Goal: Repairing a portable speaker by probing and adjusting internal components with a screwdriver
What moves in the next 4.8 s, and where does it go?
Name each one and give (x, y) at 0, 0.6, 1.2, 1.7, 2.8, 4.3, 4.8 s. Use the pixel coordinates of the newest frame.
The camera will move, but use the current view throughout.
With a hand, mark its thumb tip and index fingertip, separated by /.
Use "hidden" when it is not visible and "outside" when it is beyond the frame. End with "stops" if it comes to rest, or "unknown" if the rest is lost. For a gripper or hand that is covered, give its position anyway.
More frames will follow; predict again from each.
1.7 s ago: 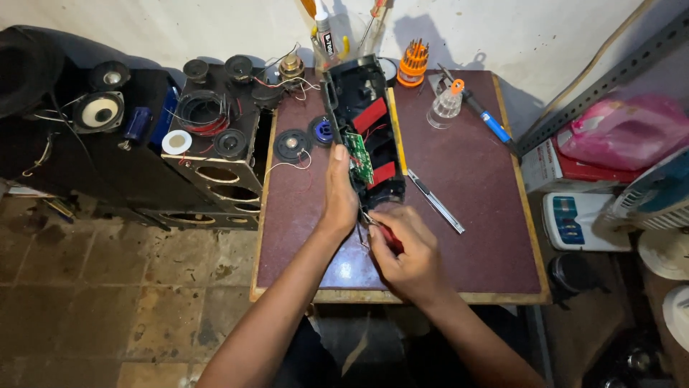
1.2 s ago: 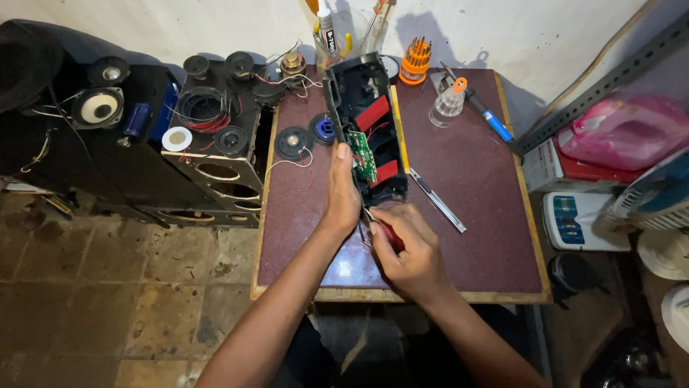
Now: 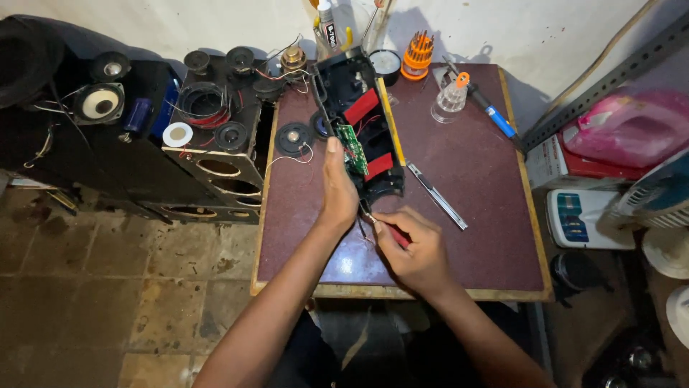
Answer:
small red-handled screwdriver: (394, 234) (392, 234) (392, 234) (409, 225) (411, 215) (427, 206) (430, 219)
left hand: (339, 140)/(342, 124) (339, 144)/(340, 129) (338, 148)/(342, 133) (339, 142)/(337, 132) (386, 158)/(332, 121) (390, 159)/(332, 121) (377, 152)/(324, 125)
right hand: (377, 222)/(371, 217) (375, 224)/(371, 221) (376, 220)/(371, 220) (394, 210)/(387, 198) (404, 212)/(408, 210) (407, 206)/(403, 209) (406, 216)/(405, 211)

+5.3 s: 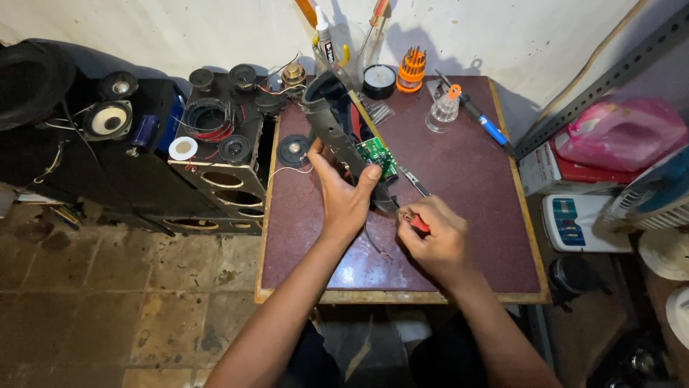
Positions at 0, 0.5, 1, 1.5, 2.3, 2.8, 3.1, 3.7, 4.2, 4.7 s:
small red-handled screwdriver: (417, 222) (417, 220) (421, 218) (427, 232) (419, 223) (419, 222) (426, 221) (421, 215) (422, 217) (434, 208)
left hand: (382, 165)/(326, 134) (379, 165)/(324, 134) (377, 163)/(323, 139) (372, 158)/(324, 134) (376, 164)/(330, 134) (374, 165)/(329, 136) (377, 162)/(331, 134) (381, 168)/(336, 137) (384, 169)/(335, 136) (371, 181)/(346, 153)
right hand: (405, 213)/(400, 213) (408, 216)/(408, 212) (412, 216)/(411, 212) (408, 231)/(410, 235) (406, 217)/(402, 216) (408, 218)/(407, 217) (403, 214)/(398, 212) (400, 211)/(400, 216) (397, 214)/(400, 211) (412, 204)/(411, 210)

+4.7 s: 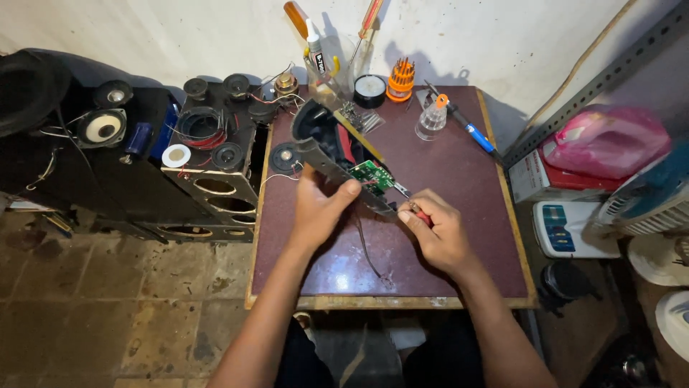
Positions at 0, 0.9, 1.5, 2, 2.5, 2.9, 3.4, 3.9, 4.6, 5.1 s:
black portable speaker housing: (342, 160) (324, 208) (328, 208) (328, 208) (339, 213) (346, 208) stops
small red-handled screwdriver: (421, 214) (431, 150) stops
silver utility knife: (403, 191) (414, 199) (466, 160) (453, 152) (421, 154) (423, 193) (423, 191) (425, 185) (427, 180) (429, 181)
left hand: (360, 188)/(337, 160) (322, 249)/(266, 181) (326, 254)/(268, 192) (325, 249)/(272, 195) (335, 255)/(284, 185) (347, 249)/(293, 197) (349, 249)/(296, 200) (347, 246)/(295, 197) stops
right hand: (401, 210)/(399, 216) (410, 209)/(415, 190) (467, 165)/(463, 155) (465, 158)/(457, 146) (416, 160)/(422, 153) (430, 200)/(422, 201) (429, 206)/(423, 197) (426, 202)/(423, 195) (425, 198)/(423, 192) (421, 198)/(419, 193)

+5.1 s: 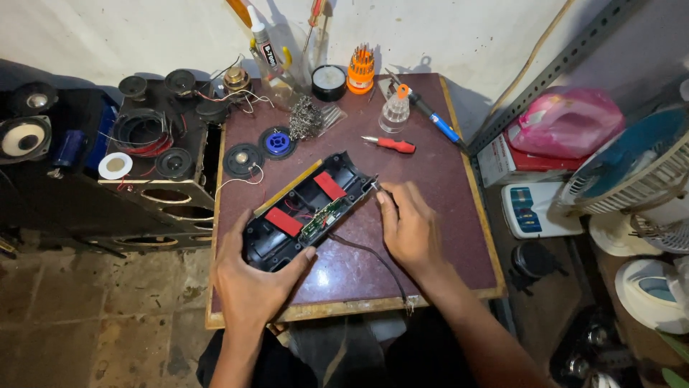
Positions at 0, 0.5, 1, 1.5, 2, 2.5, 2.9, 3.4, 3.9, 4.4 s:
silver utility knife: (379, 189) (374, 192) (374, 191) (371, 194) (367, 202) (376, 193) (378, 193) (375, 199) stops
right hand: (384, 198)/(382, 191) (378, 201)/(377, 195) (379, 201)/(379, 195) (378, 204)/(376, 195) (371, 212)/(369, 202) (382, 201)/(381, 193) (384, 202)/(382, 195) (381, 208)/(380, 200) stops

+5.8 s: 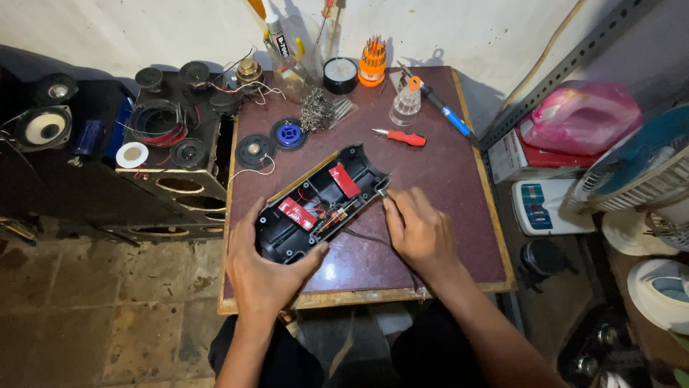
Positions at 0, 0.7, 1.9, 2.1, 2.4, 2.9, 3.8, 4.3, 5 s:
silver utility knife: (383, 195) (389, 191) (380, 196) (379, 196) (377, 199) (377, 198) (379, 194) (378, 198) (368, 208)
right hand: (388, 205)/(389, 194) (392, 199)/(392, 196) (383, 204)/(382, 200) (383, 205)/(382, 201) (379, 208)/(378, 205) (379, 206)/(379, 202) (384, 205)/(382, 200) (381, 207)/(380, 203) (370, 217)/(369, 212)

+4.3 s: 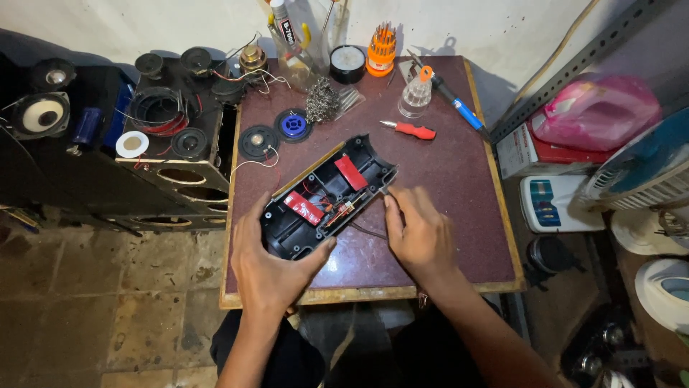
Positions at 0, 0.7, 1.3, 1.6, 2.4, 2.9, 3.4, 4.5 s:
silver utility knife: (384, 193) (374, 203) (368, 205) (358, 215) (348, 227) (340, 236) (421, 218) (434, 190)
right hand: (388, 202)/(387, 198) (376, 212)/(375, 207) (372, 213)/(373, 209) (360, 225)/(360, 220) (348, 235)/(349, 234) (344, 242)/(340, 238) (391, 211)/(383, 217) (385, 200)/(371, 208)

